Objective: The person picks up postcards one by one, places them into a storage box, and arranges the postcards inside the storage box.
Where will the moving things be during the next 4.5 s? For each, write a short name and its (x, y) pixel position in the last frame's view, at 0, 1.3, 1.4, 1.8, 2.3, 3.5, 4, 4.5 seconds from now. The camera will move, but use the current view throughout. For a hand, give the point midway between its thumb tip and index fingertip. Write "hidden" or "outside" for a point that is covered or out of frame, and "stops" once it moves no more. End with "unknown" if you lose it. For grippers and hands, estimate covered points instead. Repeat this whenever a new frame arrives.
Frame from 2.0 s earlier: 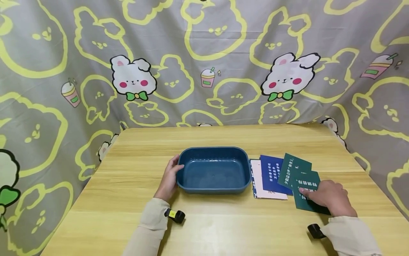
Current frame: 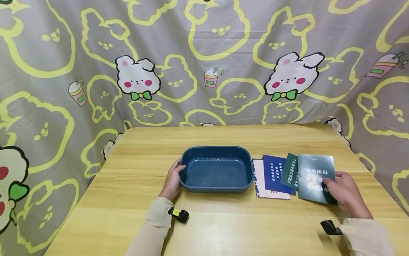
green postcard with three text lines: (317, 179) (306, 170) (305, 169) (301, 166) (291, 161) (270, 155) (259, 155) (250, 154)
right hand: (332, 178) (320, 167) (320, 166) (315, 162) (304, 157) (281, 149) (270, 148) (261, 146)

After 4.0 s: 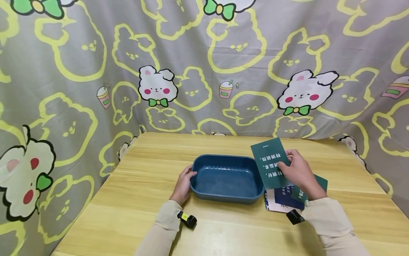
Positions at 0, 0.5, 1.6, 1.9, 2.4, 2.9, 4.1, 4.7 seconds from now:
green postcard with three text lines: (272, 164) (263, 162) (246, 163) (241, 164) (235, 169) (232, 172) (229, 180) (229, 184)
right hand: (282, 158) (273, 156) (254, 157) (248, 158) (241, 161) (235, 164) (228, 172) (229, 170)

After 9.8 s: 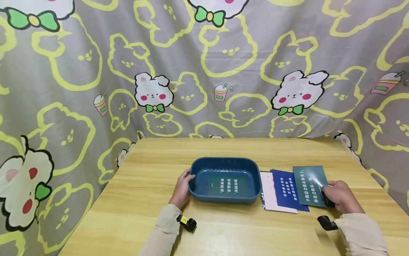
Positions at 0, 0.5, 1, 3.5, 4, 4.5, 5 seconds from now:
green postcard with two text lines: hidden (312, 183) (313, 179) (290, 163) (284, 161) (280, 160) (274, 158)

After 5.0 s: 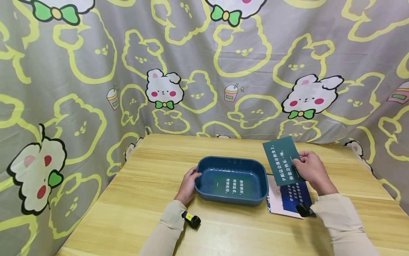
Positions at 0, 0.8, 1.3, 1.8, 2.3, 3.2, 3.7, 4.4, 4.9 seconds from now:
green postcard with two text lines: (283, 161) (271, 160) (263, 161) (256, 163) (250, 165) (240, 172) (236, 177) (235, 181) (235, 183)
right hand: (297, 157) (285, 155) (276, 155) (269, 156) (261, 158) (248, 164) (243, 168) (237, 175) (235, 178)

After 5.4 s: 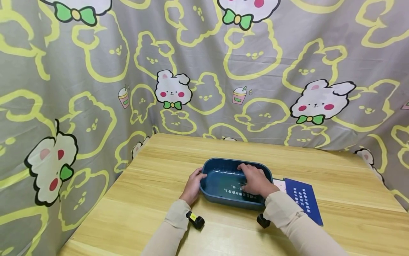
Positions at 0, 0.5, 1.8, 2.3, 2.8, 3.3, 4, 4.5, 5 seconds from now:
blue postcard with white text: (303, 200) (303, 200) (305, 198) (307, 191) (307, 185) (306, 179) (303, 176) (301, 174) (299, 173)
right hand: (241, 179) (260, 167) (305, 199) (314, 187) unknown

